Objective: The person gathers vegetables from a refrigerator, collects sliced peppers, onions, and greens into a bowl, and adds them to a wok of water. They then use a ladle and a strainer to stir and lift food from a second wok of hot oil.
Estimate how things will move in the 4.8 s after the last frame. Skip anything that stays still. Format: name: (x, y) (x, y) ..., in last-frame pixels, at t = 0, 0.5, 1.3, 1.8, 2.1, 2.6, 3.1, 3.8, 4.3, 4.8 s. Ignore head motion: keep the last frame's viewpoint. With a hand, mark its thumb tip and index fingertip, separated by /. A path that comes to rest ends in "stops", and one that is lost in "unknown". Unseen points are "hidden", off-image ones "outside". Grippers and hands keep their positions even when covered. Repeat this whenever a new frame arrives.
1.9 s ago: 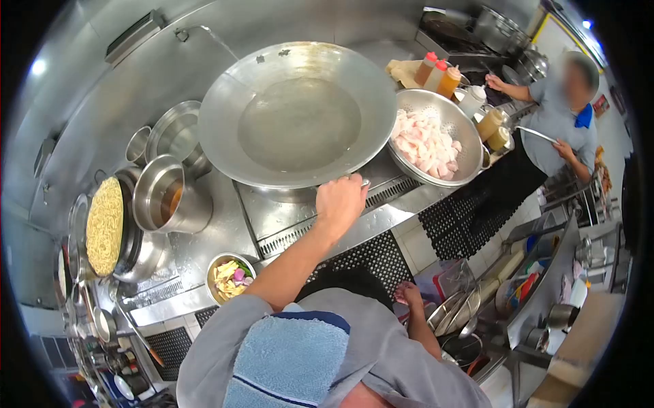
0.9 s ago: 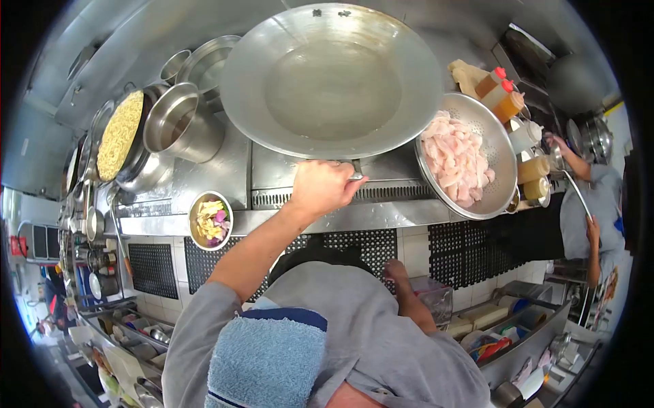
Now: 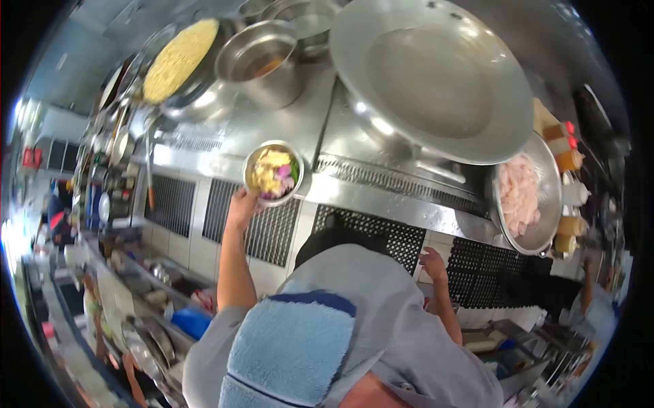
small steel bowl: (273, 172) (319, 95) (396, 42) (399, 52) (403, 58) (405, 62) (413, 66) (411, 65) (255, 130) (299, 187)
sliced onions, peppers and greens: (274, 173) (310, 97) (443, 73) (426, 67) stops
left hand: (255, 190)/(257, 191) (272, 87)/(285, 83) (372, 25)/(370, 36) (375, 36)/(376, 45) (375, 39)/(378, 48) (376, 41)/(377, 51) (383, 44)/(386, 53) (383, 46)/(384, 54) (226, 139)/(232, 137) (271, 203)/(277, 202)
right hand: (418, 259)/(420, 251) (366, 124)/(355, 101) (459, 44)/(451, 36) (410, 77)/(406, 70) (403, 80)/(396, 70) (415, 80)/(416, 79) (423, 76)/(422, 75) (451, 72)/(449, 70) (491, 218)/(492, 217) (376, 207)/(368, 200)

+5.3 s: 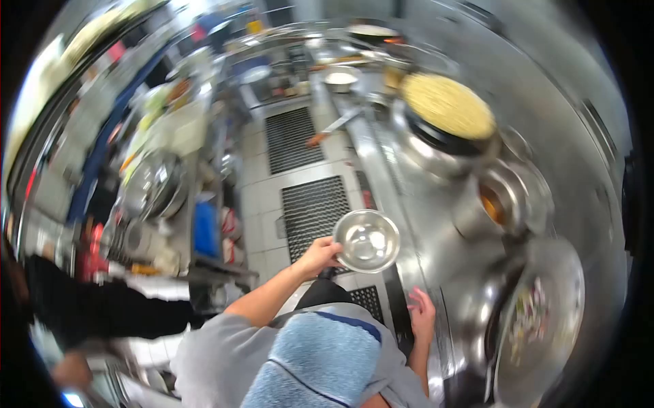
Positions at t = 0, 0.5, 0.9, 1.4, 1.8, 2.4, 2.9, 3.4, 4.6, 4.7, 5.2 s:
small steel bowl: (365, 241) (272, 179) (274, 169) (362, 172) (394, 212) (448, 255) (480, 265) (478, 267) (441, 223) (435, 214) (410, 154)
steel ladle with wooden handle: (342, 120) (348, 121) (356, 124) (496, 166) (530, 231) (528, 232) (500, 273) (473, 310) (489, 239) (498, 223) (504, 208)
left hand: (341, 246)/(346, 244) (256, 183)/(260, 183) (259, 171)/(263, 170) (343, 159)/(344, 159) (380, 201)/(382, 202) (443, 241)/(442, 244) (479, 260)/(477, 260) (474, 265)/(473, 263) (425, 212)/(426, 212) (418, 202)/(420, 203) (399, 153)/(399, 153)
right hand: (414, 300)/(417, 286) (319, 133)/(320, 142) (330, 145)/(334, 149) (460, 180)/(481, 180) (517, 232)/(520, 233) (535, 241)/(531, 238) (500, 289)/(500, 279) (449, 324)/(457, 320) (446, 262)/(476, 261) (468, 244)/(494, 237) (477, 239)/(489, 241)

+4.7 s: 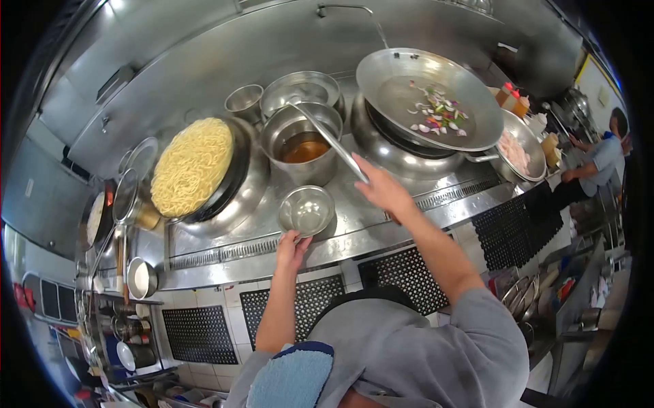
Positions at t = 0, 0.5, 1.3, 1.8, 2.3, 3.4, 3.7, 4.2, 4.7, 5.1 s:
small steel bowl: (307, 211) (240, 226) (252, 226) (259, 250) (272, 261) (314, 238) (321, 243) (316, 245) stops
steel ladle with wooden handle: (332, 143) (317, 134) stops
swivel faucet spout: (350, 6) (350, 6) (350, 6) (350, 6) (350, 7) (306, 29) stops
left hand: (297, 231)/(297, 229) (236, 241)/(236, 240) (251, 245)/(242, 246) (276, 270)/(271, 270) (283, 284)/(282, 282) (315, 260)/(314, 258) (323, 264)/(322, 259) (271, 303)/(276, 302) (213, 301)/(215, 301) (205, 295)/(209, 294)
right hand: (360, 186)/(357, 155) (362, 178)/(364, 164) (481, 213)/(477, 213) (515, 170)/(507, 168) (374, 12)/(374, 11) (497, 40)/(482, 25) (518, 182)/(507, 168) (455, 261)/(453, 256) (411, 295)/(414, 290) (377, 293)/(375, 291)

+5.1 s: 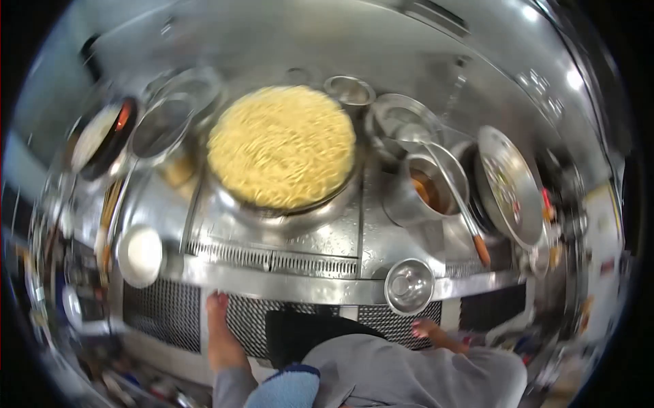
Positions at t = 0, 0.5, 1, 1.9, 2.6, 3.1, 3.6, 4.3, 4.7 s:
left hand: (215, 289)/(218, 287) (197, 272)/(201, 269) (194, 266)/(198, 263) (224, 299)/(228, 301) (230, 307)/(233, 310) (262, 331)/(259, 333) (359, 324)/(355, 326) (401, 320)/(396, 319) (409, 336)/(404, 336)
right hand: (410, 332)/(408, 330) (390, 336)/(388, 339) (386, 343)/(384, 343) (374, 351)/(371, 350) (370, 350)/(366, 350) (374, 366)/(371, 365) (429, 345)/(428, 345) (482, 294)/(478, 293) (487, 277)/(485, 278)

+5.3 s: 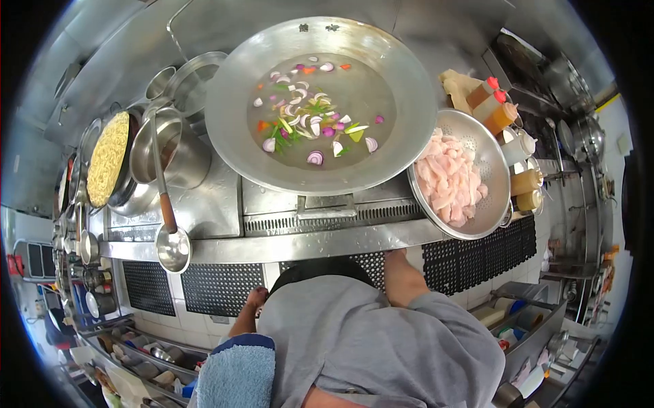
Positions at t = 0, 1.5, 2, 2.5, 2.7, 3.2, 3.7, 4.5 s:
small steel bowl: (173, 248) (173, 248) (173, 248) (173, 248) (173, 248) (173, 248) (173, 248) (141, 288)
left hand: (267, 292)/(267, 293) (265, 290)/(266, 291) (263, 289)/(265, 289) (263, 289)/(265, 287) (265, 288)/(265, 287) (245, 298)/(247, 297) (246, 339)/(248, 336) (212, 344)/(216, 344)
right hand: (396, 226)/(394, 226) (395, 224)/(393, 224) (393, 225)/(391, 226) (392, 230)/(391, 230) (390, 229)/(389, 230) (383, 255)/(382, 257) (266, 290)/(266, 281) (141, 279)/(143, 277)

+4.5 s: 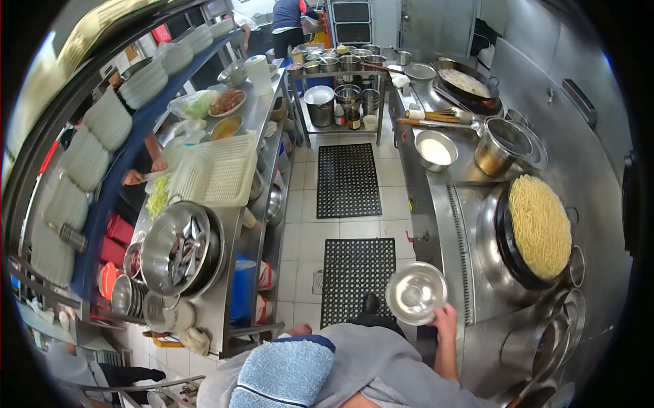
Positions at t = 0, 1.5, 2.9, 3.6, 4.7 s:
left hand: (314, 331)/(313, 330) (366, 195)/(365, 196) (340, 235)/(336, 237) (325, 179)/(325, 182) (362, 72)/(364, 76)
right hand: (435, 310)/(434, 306) (382, 303)/(379, 308) (380, 344)/(377, 344) (391, 209)/(388, 211) (406, 102)/(412, 107)

